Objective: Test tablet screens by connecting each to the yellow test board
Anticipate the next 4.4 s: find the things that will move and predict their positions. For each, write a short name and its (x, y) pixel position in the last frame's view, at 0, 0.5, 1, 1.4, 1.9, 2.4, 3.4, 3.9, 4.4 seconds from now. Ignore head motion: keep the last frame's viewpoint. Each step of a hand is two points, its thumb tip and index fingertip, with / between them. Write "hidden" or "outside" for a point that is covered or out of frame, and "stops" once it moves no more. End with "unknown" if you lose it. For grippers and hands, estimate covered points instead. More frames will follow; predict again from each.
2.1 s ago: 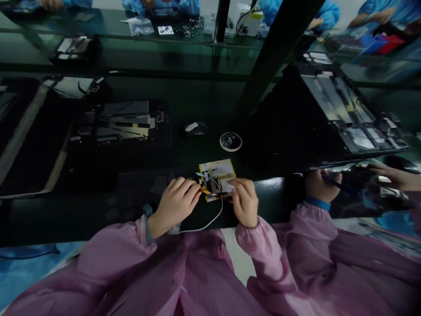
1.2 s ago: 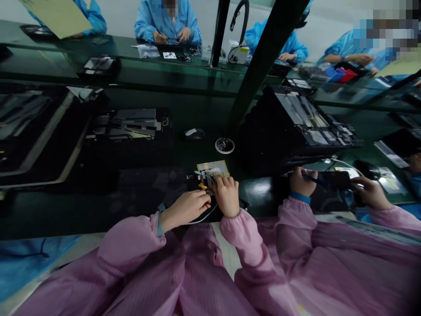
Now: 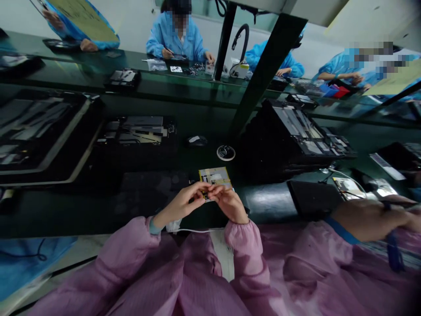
white cable: (201, 231) (201, 231) (201, 231) (201, 231) (201, 231) (201, 231) (201, 231) (201, 231) (228, 211)
left hand: (206, 198)/(211, 186) (201, 189)/(205, 193) (205, 192)/(205, 194) (203, 192)/(205, 196) (203, 193)/(207, 196) stops
right hand: (222, 196)/(216, 196) (210, 187)/(203, 187) (212, 189)/(208, 191) (209, 192)/(205, 195) (210, 194)/(205, 196) (209, 194)/(205, 197) (208, 196)/(204, 198) (208, 198)/(204, 200) (229, 189)/(225, 184)

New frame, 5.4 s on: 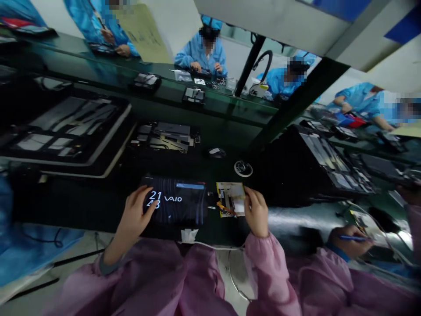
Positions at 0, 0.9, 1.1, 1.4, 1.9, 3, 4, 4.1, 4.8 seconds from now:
black tablet screen assembly: (174, 202) (169, 197) (171, 194) (171, 190) (173, 189) (169, 190) (169, 189) (170, 189) (173, 189)
left hand: (157, 202)/(155, 189) (135, 185)/(139, 178) (134, 183)/(138, 174) (133, 181)/(136, 174) (133, 181)/(137, 172) (139, 184)/(137, 171) (127, 178)/(138, 173) (128, 177)/(137, 174) (135, 180)/(138, 171)
right hand: (245, 200)/(240, 188) (188, 206)/(187, 192) (195, 214)/(193, 204) (203, 216)/(200, 207) (147, 164)/(150, 161) (259, 202)/(258, 204) (199, 207)/(193, 196) (203, 216)/(200, 206) (200, 218)/(197, 208)

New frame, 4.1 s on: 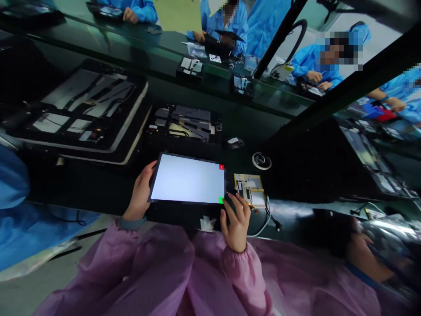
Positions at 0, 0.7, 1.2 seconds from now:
right hand: (225, 209)/(222, 199) (222, 212)/(220, 202) (194, 215)/(190, 203)

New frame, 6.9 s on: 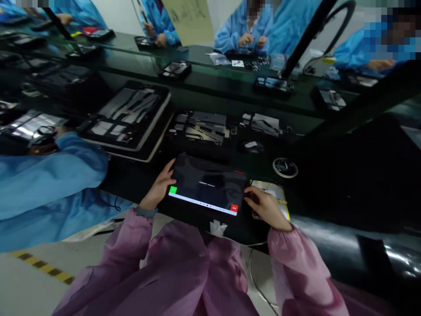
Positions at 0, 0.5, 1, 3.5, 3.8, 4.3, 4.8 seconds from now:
black tablet screen assembly: (207, 184) (212, 185) (212, 187) (193, 197) (195, 191) (197, 188) (201, 189)
short black cable: hidden hidden hidden (296, 198) (292, 199) (313, 223) (283, 206)
left hand: (177, 178)/(175, 160) (173, 193)/(175, 161) (172, 194)/(174, 160) (177, 175)/(177, 169) stops
right hand: (246, 198)/(244, 194) (245, 197)/(244, 194) (246, 197)/(244, 194) (299, 235)/(292, 226) (272, 205)/(264, 199) (308, 236)/(307, 226) (277, 200)/(269, 192)

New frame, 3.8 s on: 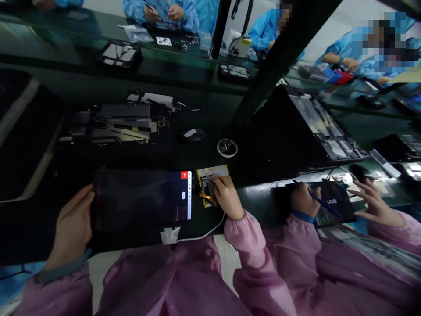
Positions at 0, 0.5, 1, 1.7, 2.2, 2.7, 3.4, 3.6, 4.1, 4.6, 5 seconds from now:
black tablet screen assembly: (143, 199) (146, 194) (153, 192) (152, 191) (151, 190) (151, 190) (151, 190) (151, 190) (161, 191) (107, 212) (144, 200)
short black cable: (216, 182) (236, 198) (212, 191) (221, 206) (232, 213) (235, 210) (215, 232) stops
right hand: (218, 185)/(211, 183) (249, 201)/(247, 193) (222, 179)/(215, 174) (232, 192)/(224, 187) (227, 210)/(223, 211) (224, 213)/(219, 214) (204, 186)/(206, 181) (204, 186)/(206, 181) (191, 187)/(190, 183) (198, 216)/(190, 214) (196, 212)/(186, 205)

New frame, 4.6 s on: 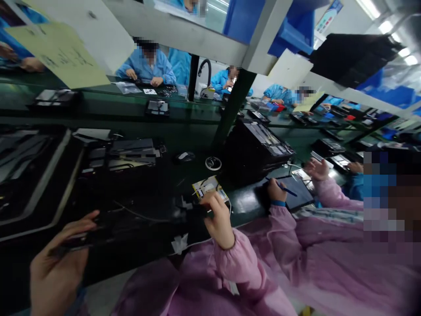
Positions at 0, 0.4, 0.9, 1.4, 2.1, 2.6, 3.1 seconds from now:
black tablet screen assembly: (128, 224) (149, 217) (156, 195) (157, 128) (131, 131) stops
black tablet screen assembly: (124, 156) (124, 156) (124, 156) (124, 156) (118, 158) (120, 153) (158, 209)
left hand: (98, 237)/(98, 224) (102, 232)/(105, 221) (100, 204)/(115, 192) (116, 179)/(125, 176) (114, 181)/(120, 179) (110, 177)/(124, 178) unknown
right hand: (203, 207)/(198, 206) (198, 215)/(190, 211) (205, 187)/(202, 183) (181, 123)/(183, 125) (160, 149)/(159, 150) (148, 149)/(156, 145) (196, 205)/(197, 190)

